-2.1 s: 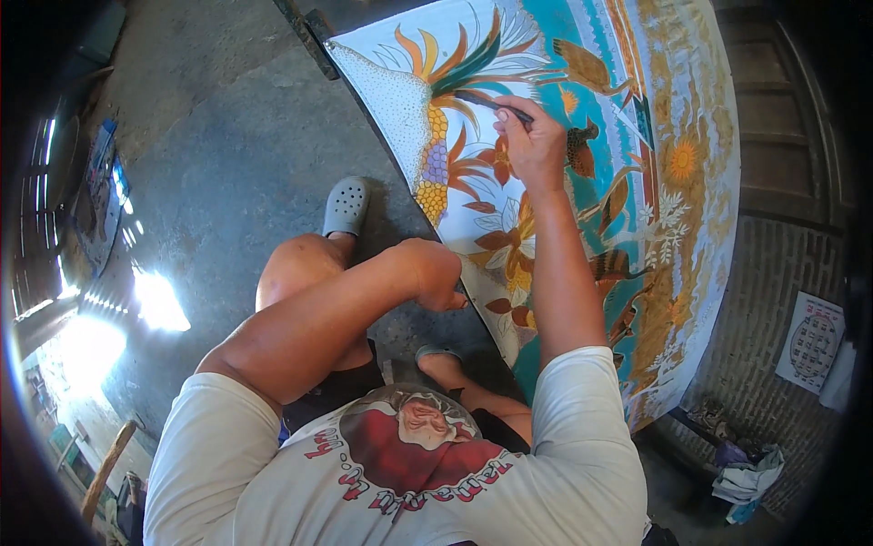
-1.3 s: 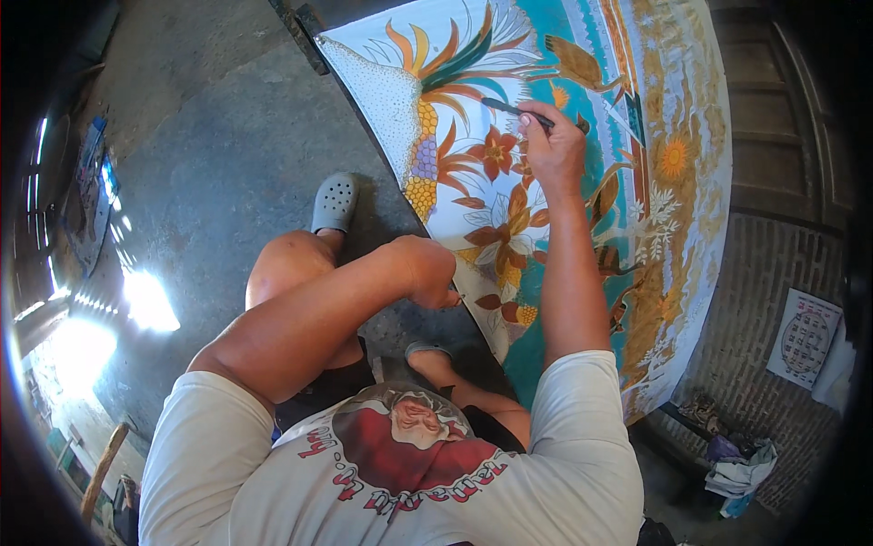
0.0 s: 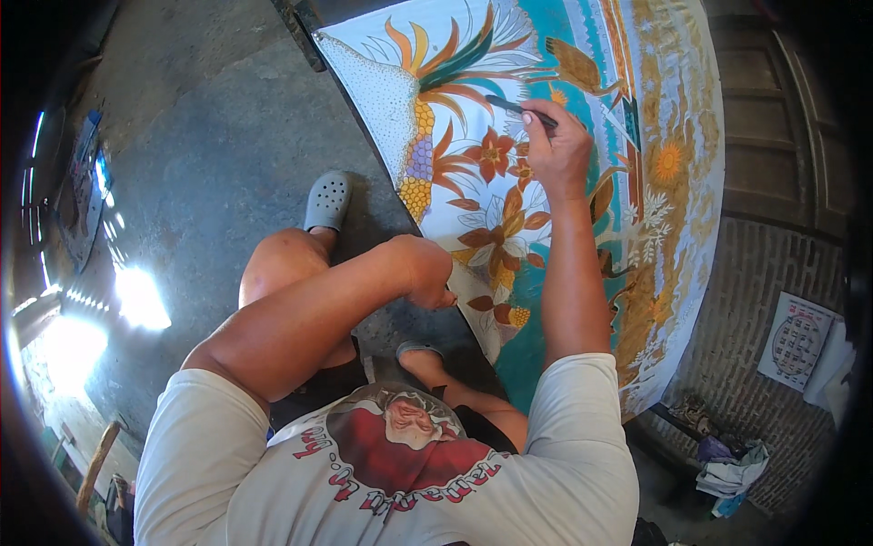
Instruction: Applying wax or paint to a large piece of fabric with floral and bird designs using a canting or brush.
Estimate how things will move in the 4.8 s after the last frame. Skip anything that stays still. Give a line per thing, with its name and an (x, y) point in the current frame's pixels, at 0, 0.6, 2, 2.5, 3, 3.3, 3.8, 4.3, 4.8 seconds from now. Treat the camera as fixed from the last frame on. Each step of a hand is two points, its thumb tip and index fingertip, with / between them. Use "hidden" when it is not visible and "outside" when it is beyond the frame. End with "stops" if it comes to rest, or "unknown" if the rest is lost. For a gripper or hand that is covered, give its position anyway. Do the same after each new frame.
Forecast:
dark-handled brush: (521, 111) (516, 117) (500, 513) (526, 507) (559, 496) (583, 487) (626, 182) (551, 102) (514, 94)
left hand: (451, 304)/(420, 286) (451, 303)/(422, 288) (363, 239)/(367, 237) (348, 199)/(345, 176) (402, 298)/(387, 267) (399, 276)/(377, 252) (434, 291)/(446, 261) (454, 303)/(431, 285) (465, 314)/(441, 297)
right hand: (530, 115)/(528, 105) (526, 120)/(525, 111) (497, 521)/(500, 513) (402, 500)/(401, 498) (443, 534)/(443, 532) (577, 501)/(578, 495) (654, 217)/(644, 194) (575, 110)/(570, 102) (522, 98)/(519, 88)

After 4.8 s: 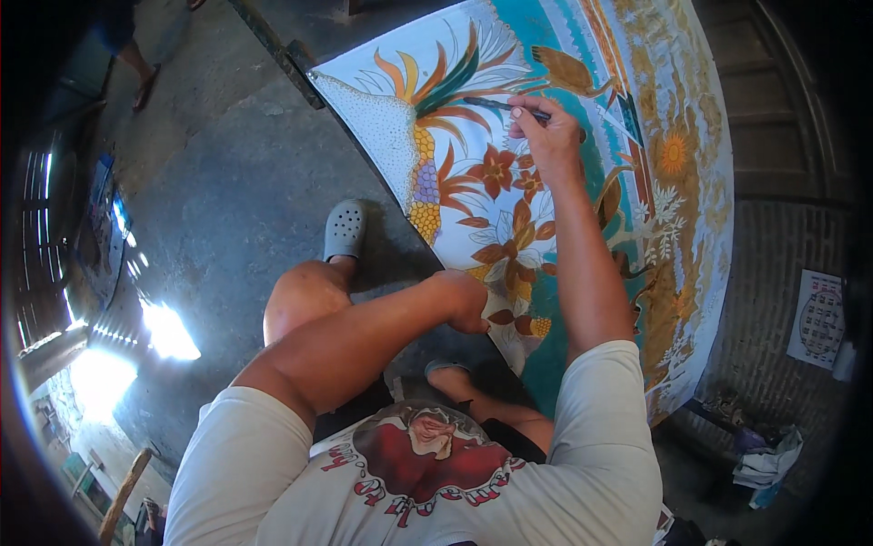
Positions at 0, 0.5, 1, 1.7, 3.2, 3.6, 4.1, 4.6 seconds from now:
dark-handled brush: (507, 108) (493, 108) (496, 103) (504, 103) (515, 106) (527, 118) (522, 108) (549, 140)
right hand: (516, 110)/(512, 102) (502, 112)/(497, 105) (505, 105)/(499, 97) (513, 107)/(510, 101) (523, 106)/(520, 100) (534, 117)/(532, 114) (531, 109)/(528, 106) (560, 138)/(557, 137)

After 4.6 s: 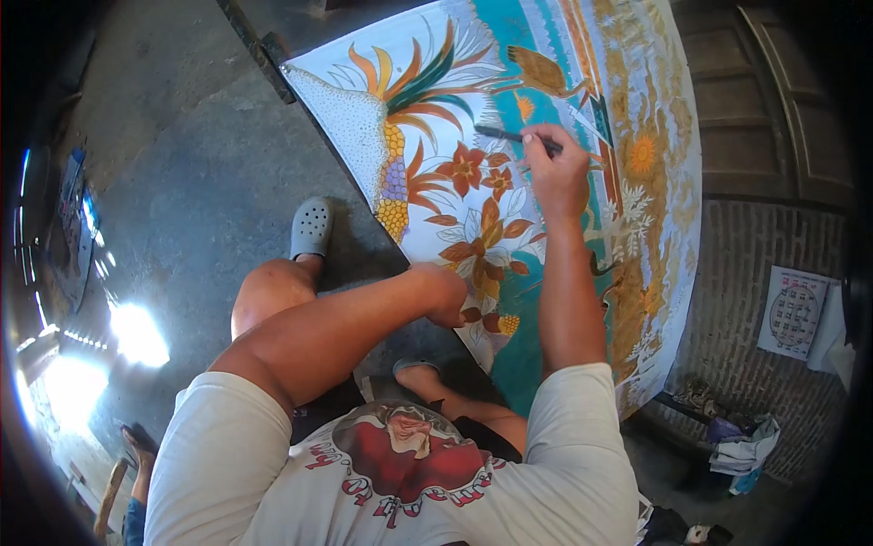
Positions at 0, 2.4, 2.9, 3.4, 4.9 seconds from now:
dark-handled brush: (518, 138) (615, 463) (508, 163) (463, 121) (455, 112)
left hand: (461, 325)/(438, 309) (387, 302)/(357, 283) (423, 333)/(378, 314) (432, 343)/(389, 320) (443, 349)/(413, 325)
right hand: (529, 136)/(527, 135) (608, 481)/(610, 473) (535, 182)/(527, 166) (477, 125)/(470, 119) (471, 120)/(465, 109)

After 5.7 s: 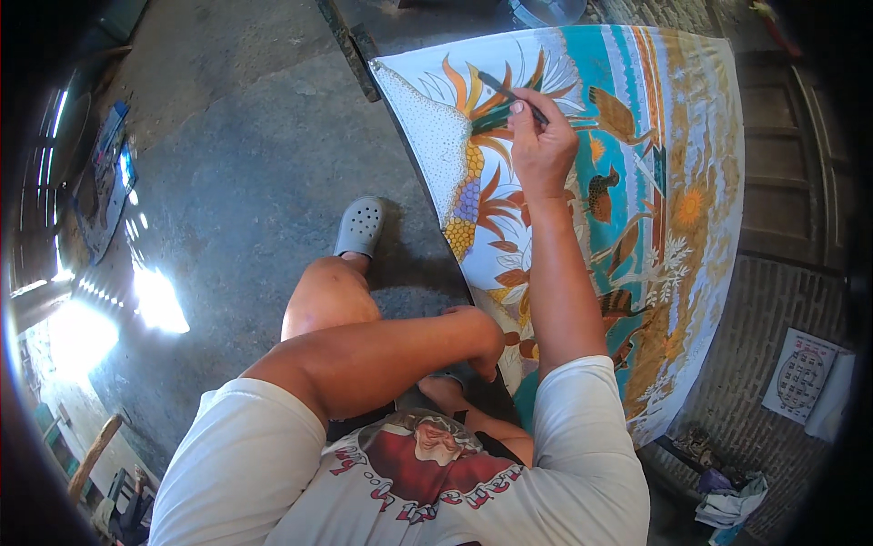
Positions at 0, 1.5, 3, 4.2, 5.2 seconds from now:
dark-handled brush: (513, 98) (507, 89) (518, 104) (500, 120) (502, 115)
left hand: (487, 380)/(467, 358) (493, 382)/(477, 356) (489, 382)/(501, 346) (488, 384)/(489, 353) (487, 383)/(498, 348)
right hand: (517, 103)/(517, 91) (513, 99)/(513, 89) (524, 108)/(521, 104) (507, 120)/(506, 118) (511, 114)/(509, 109)

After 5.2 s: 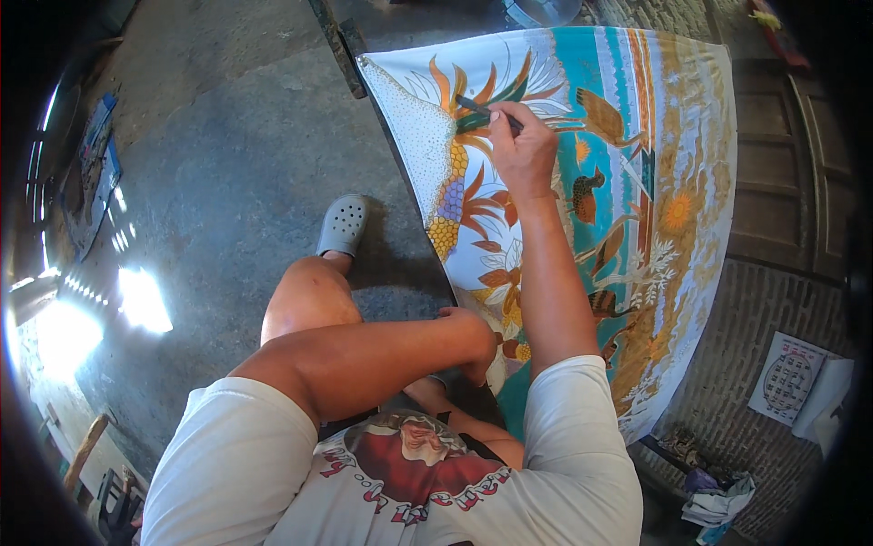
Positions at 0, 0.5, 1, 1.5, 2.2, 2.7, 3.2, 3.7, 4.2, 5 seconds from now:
dark-handled brush: (490, 113) (490, 111) (488, 128) (522, 172) (581, 472) hidden hidden hidden hidden (578, 544)
left hand: (470, 384)/(481, 348) (471, 385)/(485, 347) (470, 382)/(475, 352) (476, 380)/(484, 346) (439, 343)/(408, 320) (367, 210)/(340, 176) (379, 224)/(346, 177) (378, 223)/(351, 172) (359, 211)/(325, 173) (424, 297)/(390, 269)
right hand: (499, 113)/(497, 108) (498, 111)/(497, 105) (500, 129)/(496, 123) (548, 182)/(542, 171) (585, 487)/(582, 479) (421, 535)/(419, 533) (387, 519)/(387, 517) (367, 509)/(373, 506) (382, 521)/(381, 522) outside/(570, 545)

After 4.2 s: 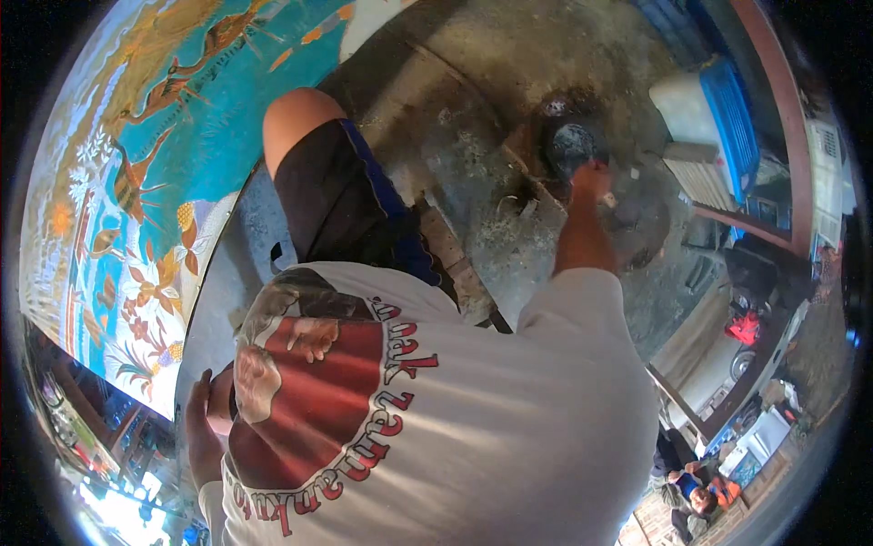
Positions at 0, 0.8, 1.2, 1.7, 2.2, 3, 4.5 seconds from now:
dark-handled brush: hidden outside (81, 317) (135, 390) (141, 391) (139, 399) (134, 392)
left hand: (213, 378)/(217, 396) (205, 340)/(218, 350) (173, 387)/(179, 368) (173, 395)/(171, 375) (172, 391)/(178, 373) stops
right hand: (583, 164)/(588, 163) outside (68, 300)/(70, 306) (129, 386)/(129, 386) (138, 388)/(138, 389) (136, 397)/(136, 397) (132, 390)/(132, 391)

